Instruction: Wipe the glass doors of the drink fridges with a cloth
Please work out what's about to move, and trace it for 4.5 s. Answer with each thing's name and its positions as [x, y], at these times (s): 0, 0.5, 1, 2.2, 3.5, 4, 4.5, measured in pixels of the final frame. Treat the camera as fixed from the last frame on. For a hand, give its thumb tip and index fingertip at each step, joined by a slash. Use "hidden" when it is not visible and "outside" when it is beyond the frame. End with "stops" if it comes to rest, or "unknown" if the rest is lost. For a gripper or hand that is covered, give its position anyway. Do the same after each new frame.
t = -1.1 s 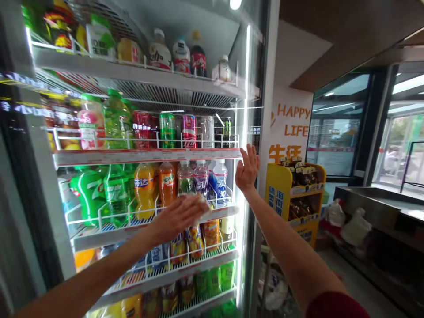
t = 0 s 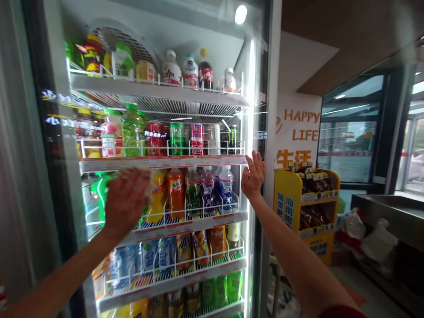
crumpled off-white cloth: [140, 185] [171, 220] [148, 183] [228, 128] [245, 167] [238, 190] [232, 223]
left hand: [143, 197]/[147, 182] [150, 215]/[166, 205] [144, 204]/[155, 192] [169, 188]/[160, 165] [158, 206]/[153, 187] unknown
right hand: [247, 168]/[246, 156] [247, 168]/[246, 156] [247, 168]/[246, 156] [221, 144]/[222, 128] [243, 186]/[244, 171] [234, 205]/[237, 188] [235, 225]/[236, 209]

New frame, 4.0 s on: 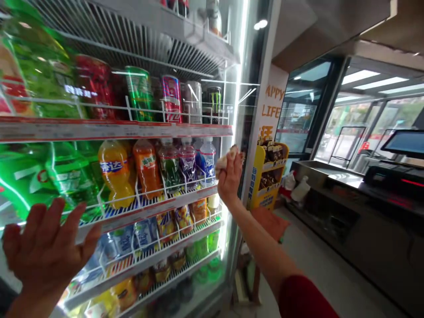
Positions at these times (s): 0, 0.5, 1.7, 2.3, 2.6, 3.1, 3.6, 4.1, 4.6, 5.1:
crumpled off-white cloth: [226, 163] [221, 195] [139, 214] [193, 152] [203, 168] [215, 161] [183, 183] [178, 158] [228, 95] [195, 69]
right hand: [222, 178]/[226, 161] [222, 196]/[225, 181] [146, 210]/[125, 200] [186, 182]/[181, 164] [203, 187]/[197, 174] [214, 179]/[211, 168] [193, 183]/[180, 176] [185, 168]/[172, 155] [209, 111]/[216, 89] [184, 88]/[190, 57]

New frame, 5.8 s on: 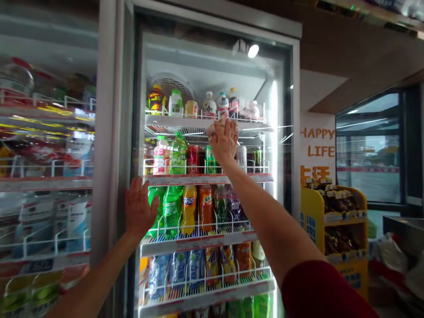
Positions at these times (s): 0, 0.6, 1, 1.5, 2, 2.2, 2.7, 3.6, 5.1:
crumpled off-white cloth: [219, 132] [157, 215] [157, 256] [195, 253] [229, 210] [228, 252] [265, 210] [277, 190] [257, 129]
left hand: [158, 197]/[148, 181] [139, 234]/[133, 215] [141, 254]/[139, 233] [159, 268]/[164, 248] [184, 265]/[192, 245] [191, 263]/[199, 244] [197, 264]/[201, 242] [196, 267]/[202, 245] [161, 175]/[156, 156]
right hand: [207, 143]/[207, 129] [159, 230]/[146, 223] [166, 258]/[152, 252] [198, 261]/[186, 254] [227, 236]/[220, 225] [234, 252]/[223, 245] [263, 228]/[260, 215] [270, 204]/[274, 190] [242, 138]/[248, 127]

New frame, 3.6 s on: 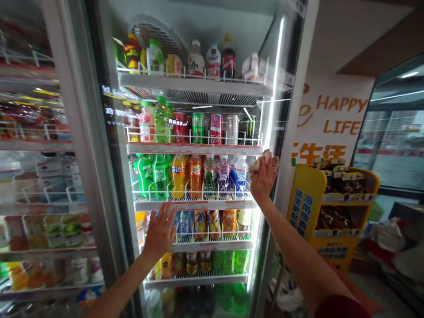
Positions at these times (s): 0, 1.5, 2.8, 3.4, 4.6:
crumpled off-white cloth: [262, 163] [242, 87] [108, 161] [113, 227] [3, 83]
left hand: [174, 223]/[178, 207] [133, 139]/[123, 118] [111, 214]/[122, 208] [63, 225]/[80, 218] outside
right hand: [253, 177]/[258, 163] [224, 100]/[233, 85] [108, 170]/[99, 162] [115, 235]/[104, 231] outside/[5, 85]

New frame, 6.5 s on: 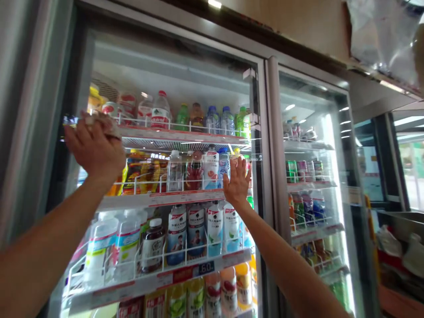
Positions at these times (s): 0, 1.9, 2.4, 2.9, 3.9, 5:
crumpled off-white cloth: [99, 126] hidden hidden [138, 160] [99, 160] [113, 169]
right hand: [225, 175]/[231, 161] [229, 178]/[234, 164] [228, 178]/[233, 165] [230, 180]/[233, 166] stops

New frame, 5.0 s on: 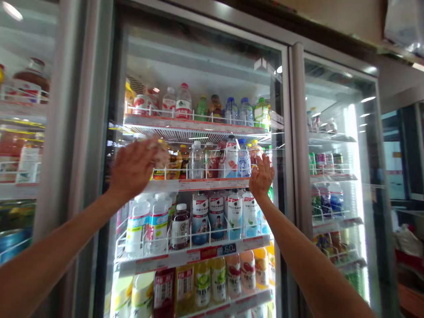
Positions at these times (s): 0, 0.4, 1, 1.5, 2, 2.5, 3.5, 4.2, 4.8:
crumpled off-white cloth: [157, 153] [141, 147] [177, 175] [213, 184] [268, 170] [260, 176] [197, 219] [244, 212] [181, 272]
left hand: [160, 171]/[164, 153] [150, 168]/[152, 152] [171, 187]/[178, 172] [206, 189]/[214, 173] [168, 203]/[161, 181] [163, 206]/[159, 186] [164, 238]/[161, 220] [163, 237]/[162, 219] [152, 261]/[158, 239]
right hand: [256, 168]/[258, 155] [256, 168]/[257, 156] [257, 168]/[257, 156] [238, 175]/[237, 158] [259, 171]/[263, 159] [249, 182]/[257, 170] [207, 225]/[203, 212] [240, 223]/[249, 208] [185, 272]/[171, 266]

